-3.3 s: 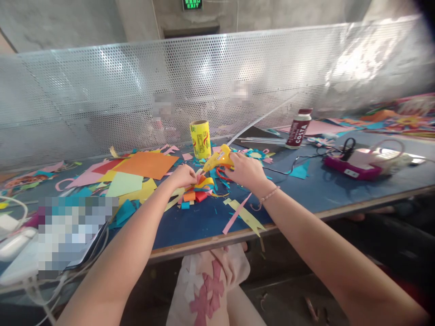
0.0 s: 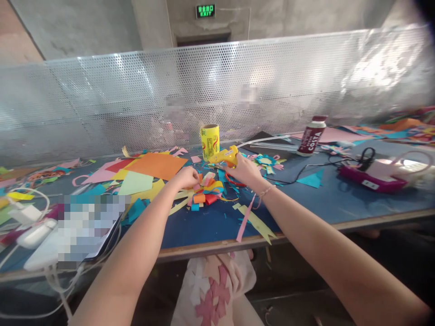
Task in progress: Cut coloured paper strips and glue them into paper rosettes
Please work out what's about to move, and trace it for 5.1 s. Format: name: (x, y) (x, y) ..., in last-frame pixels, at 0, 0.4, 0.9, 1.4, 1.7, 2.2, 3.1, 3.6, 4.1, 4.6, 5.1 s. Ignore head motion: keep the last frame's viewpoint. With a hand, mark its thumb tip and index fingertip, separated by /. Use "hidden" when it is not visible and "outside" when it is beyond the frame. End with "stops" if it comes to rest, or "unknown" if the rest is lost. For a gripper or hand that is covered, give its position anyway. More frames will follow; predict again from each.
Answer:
yellow hot glue gun: (226, 157) (226, 157) (223, 160) (228, 153) (229, 151) (230, 151) (231, 147) stops
multicoloured paper rosette: hidden (206, 190) (206, 190) (207, 191) (207, 190) (206, 189) (195, 164) stops
right hand: (223, 165)/(233, 158) (223, 166)/(233, 158) (223, 170)/(231, 162) (225, 164)/(233, 160) (225, 162)/(234, 160) (226, 162)/(235, 159) (230, 158)/(237, 151) (229, 158)/(234, 153) stops

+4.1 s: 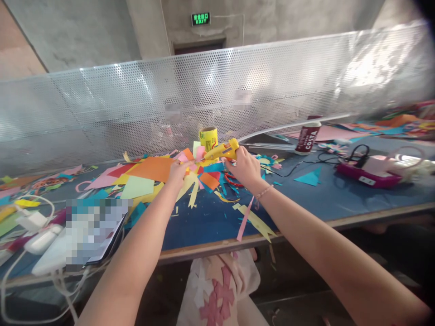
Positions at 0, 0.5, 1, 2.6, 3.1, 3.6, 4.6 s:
yellow hot glue gun: (225, 149) (227, 149) (226, 150) (273, 161) stops
multicoloured paper rosette: (196, 167) (195, 166) (196, 168) (200, 157) (194, 161) (202, 161) (203, 163)
right hand: (226, 158)/(232, 154) (226, 159)/(232, 153) (225, 160)/(233, 154) (235, 157)/(232, 151) (196, 158)/(201, 152) (211, 155)/(216, 151) (211, 165)/(216, 156)

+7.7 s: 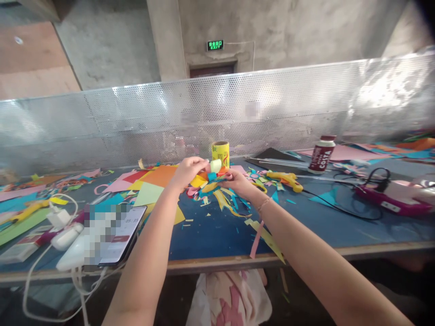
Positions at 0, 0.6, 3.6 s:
multicoloured paper rosette: (211, 181) (216, 170) (215, 185)
left hand: (209, 162)/(209, 169) (193, 159)/(199, 165) (207, 177)/(205, 169)
right hand: (217, 184)/(216, 177) (226, 170)/(227, 164) (222, 181)/(225, 162)

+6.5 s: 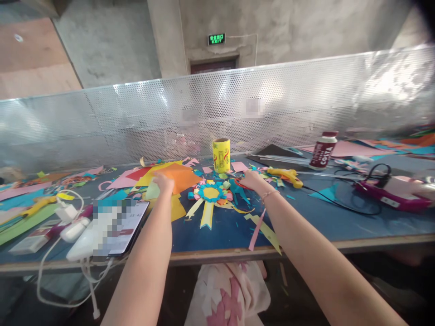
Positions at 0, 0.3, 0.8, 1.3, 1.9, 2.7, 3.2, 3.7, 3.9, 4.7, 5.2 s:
orange paper sheet: hidden hidden hidden (186, 152) (215, 157) (208, 160) (188, 141) (193, 143) (196, 145) stops
red-handled scissors: (239, 182) (235, 176) (232, 170) (236, 164) (247, 157) (243, 159) (232, 171) (231, 166) stops
right hand: (236, 181)/(244, 180) (232, 175)/(238, 174) (230, 173)/(232, 166) (231, 162)/(232, 159) (242, 154)/(240, 153) (234, 160)/(239, 157) (222, 170)/(228, 169) (224, 165)/(226, 169) stops

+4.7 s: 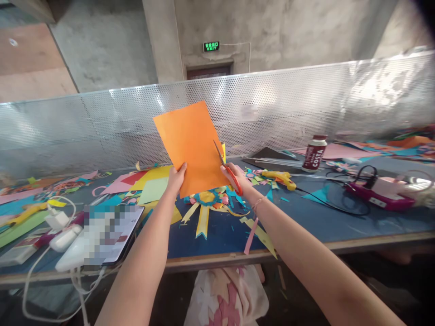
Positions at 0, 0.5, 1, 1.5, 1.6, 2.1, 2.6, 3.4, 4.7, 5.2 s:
orange paper sheet: (192, 148) (193, 148) (194, 149) (198, 150) (198, 150) (198, 151) (198, 151) (200, 152) (204, 155) (206, 159)
left hand: (186, 163)/(186, 161) (186, 162)/(186, 161) (187, 164)/(187, 163) (189, 164)/(189, 163) (189, 164)/(189, 163) (189, 164)/(190, 164) (189, 164)/(190, 163) (192, 166)/(192, 164) (196, 168)/(195, 165) (197, 168)/(197, 166)
right hand: (219, 166)/(223, 170) (220, 167)/(222, 172) (221, 164)/(225, 173) (223, 163)/(227, 173) (223, 163)/(227, 173) (222, 164)/(225, 171) (222, 163)/(227, 172) (223, 162)/(226, 170) (229, 159)/(226, 168) unknown

